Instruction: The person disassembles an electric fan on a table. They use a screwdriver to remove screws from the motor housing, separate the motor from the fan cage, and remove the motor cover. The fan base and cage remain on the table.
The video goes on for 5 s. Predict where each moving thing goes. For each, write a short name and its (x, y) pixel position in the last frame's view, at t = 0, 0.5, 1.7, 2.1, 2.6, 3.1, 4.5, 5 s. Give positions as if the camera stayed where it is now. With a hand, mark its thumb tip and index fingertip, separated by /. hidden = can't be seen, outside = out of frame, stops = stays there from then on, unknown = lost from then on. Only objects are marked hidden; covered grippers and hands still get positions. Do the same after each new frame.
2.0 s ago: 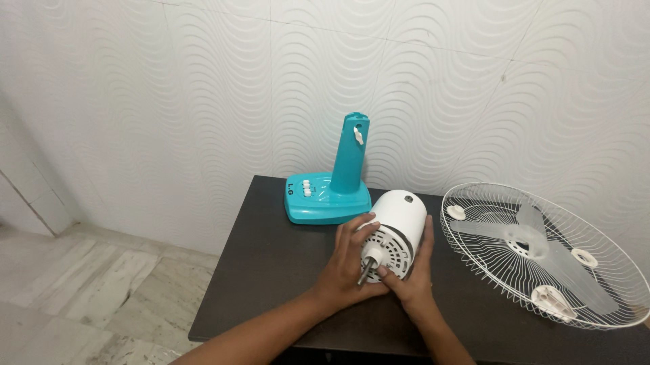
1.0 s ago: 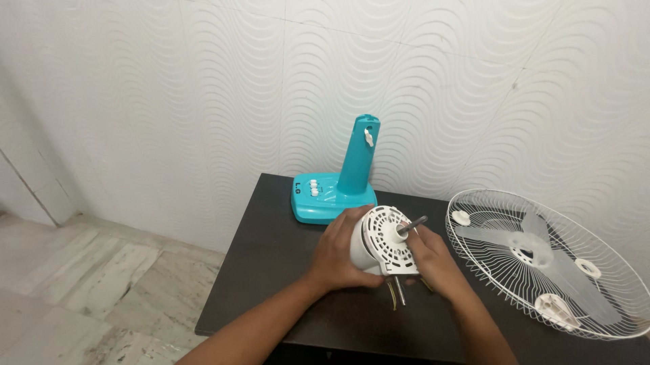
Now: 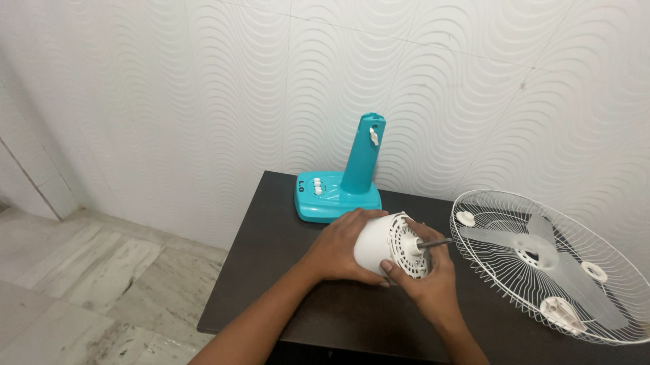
white fan motor with housing: (391, 246) (392, 252) (400, 257) (402, 254) (397, 258) (400, 265) (400, 276) (392, 260)
left hand: (385, 284)/(385, 214) (384, 288)/(386, 217) (387, 295)/(391, 223) (390, 290)/(384, 218) (380, 259)/(370, 205) (370, 291)/(385, 230) (366, 303)/(392, 241) (373, 288)/(383, 229)
right hand: (384, 263)/(407, 224) (390, 268)/(410, 241) (396, 275)/(419, 246) (393, 275)/(419, 244) (422, 275)/(437, 247) (419, 291)/(439, 259) (404, 308)/(426, 266) (398, 284)/(436, 241)

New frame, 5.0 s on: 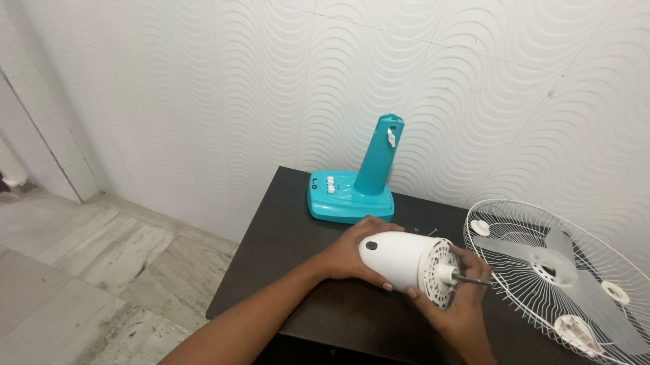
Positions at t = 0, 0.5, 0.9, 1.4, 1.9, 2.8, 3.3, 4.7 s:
white fan motor with housing: (408, 264) (401, 245) (400, 251) (401, 257) (402, 257) (408, 261) (413, 260) (399, 253)
left hand: (386, 291)/(401, 231) (383, 275)/(384, 219) (384, 279)/(389, 225) (383, 283)/(393, 230) (382, 286)/(396, 231) (388, 296)/(393, 237) (395, 298)/(397, 238) (392, 278)/(384, 218)
right hand: (413, 288)/(456, 248) (428, 247)/(448, 223) (433, 254)/(458, 231) (439, 260)/(461, 237) (436, 262)/(463, 236) (427, 264)/(456, 234) (427, 260)/(457, 236) (433, 240)/(449, 235)

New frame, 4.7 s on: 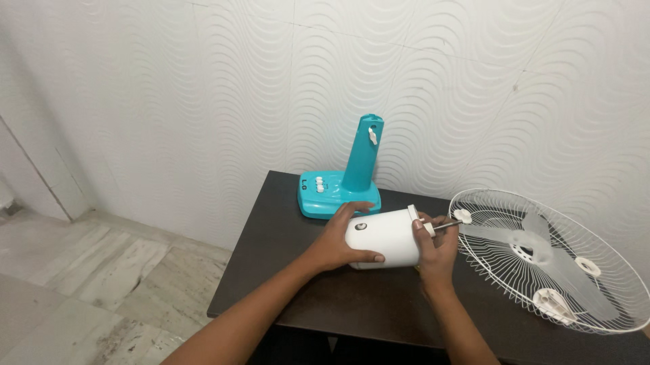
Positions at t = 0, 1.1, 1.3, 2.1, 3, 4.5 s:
white fan motor with housing: (386, 239) (355, 229) (357, 232) (347, 230) (360, 236) (347, 233)
left hand: (379, 262)/(371, 207) (335, 235)/(334, 213) (341, 247)/(339, 214) (315, 214)/(334, 217) (323, 215)/(346, 212) (332, 237)/(320, 194)
right hand: (417, 225)/(432, 220) (379, 231)/(379, 187) (380, 226)/(383, 190) (386, 234)/(379, 186) (366, 245)/(388, 184) (358, 234)/(355, 215)

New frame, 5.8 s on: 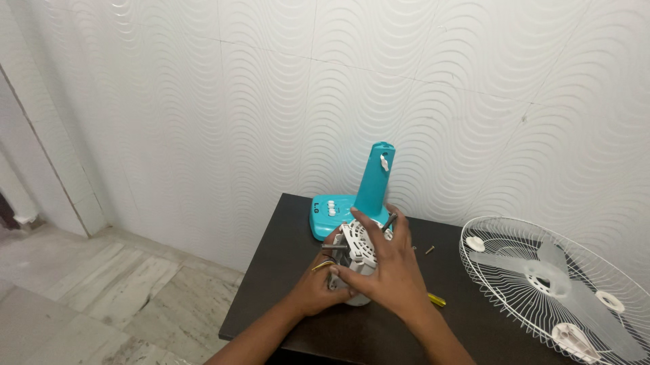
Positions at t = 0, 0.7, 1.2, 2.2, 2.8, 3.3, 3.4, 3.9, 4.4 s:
white fan motor with housing: (357, 262) (360, 260) (373, 258) (369, 263) (366, 261) (370, 264) (371, 264) (374, 269) (373, 259)
left hand: (358, 291)/(342, 227) (365, 298)/(348, 232) (369, 302)/(360, 241) (357, 273)/(349, 246) (373, 296)/(325, 213) (376, 292)/(362, 228) (375, 289)/(361, 229) (378, 292)/(358, 216) (395, 296)/(346, 233)
right hand: (335, 270)/(359, 217) (344, 262)/(351, 224) (352, 260)/(357, 220) (358, 278)/(357, 227) (371, 290)/(372, 231) (377, 288)/(395, 241) (379, 285)/(394, 243) (380, 277)/(391, 246) (371, 274)/(389, 253)

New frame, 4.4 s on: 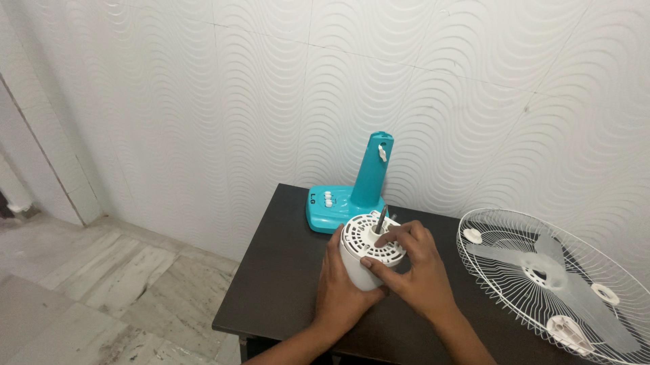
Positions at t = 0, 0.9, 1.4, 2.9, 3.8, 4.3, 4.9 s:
white fan motor with housing: (370, 251) (373, 275) (372, 272) (354, 261) (352, 259) (355, 254) (350, 247)
left hand: (392, 288)/(342, 225) (356, 310)/(378, 240) (357, 302)/(368, 241) (346, 293)/(348, 227) (346, 294)/(350, 230) (349, 291)/(350, 224) (345, 280)/(344, 221)
right hand: (368, 267)/(386, 245) (364, 293)/(398, 242) (360, 292)/(389, 243) (341, 295)/(366, 233) (347, 278)/(344, 243) (363, 270)/(384, 211) (367, 308)/(392, 245)

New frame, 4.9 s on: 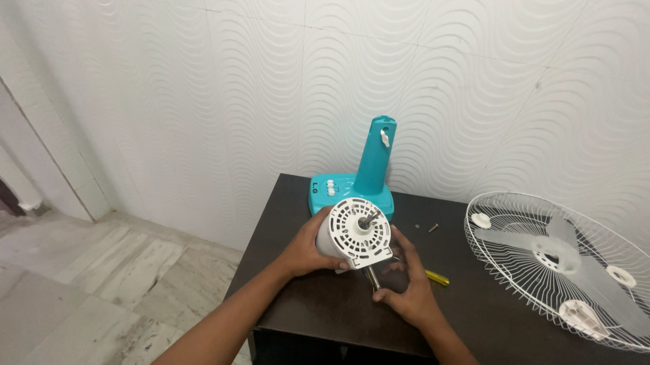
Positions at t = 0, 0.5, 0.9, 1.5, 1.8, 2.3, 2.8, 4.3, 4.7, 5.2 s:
left hand: (348, 268)/(346, 209) (352, 271)/(347, 210) (351, 267)/(346, 208) (354, 270)/(347, 209) (355, 271)/(346, 211) (355, 269)/(345, 211) (354, 265)/(341, 211) (333, 228)/(326, 210) stops
right hand: (370, 296)/(395, 232) (372, 288)/(390, 235) (377, 283)/(397, 232) (374, 273)/(396, 234) (380, 272)/(393, 232) (382, 270)/(395, 235) (377, 271)/(392, 240) (417, 273)/(419, 265) stops

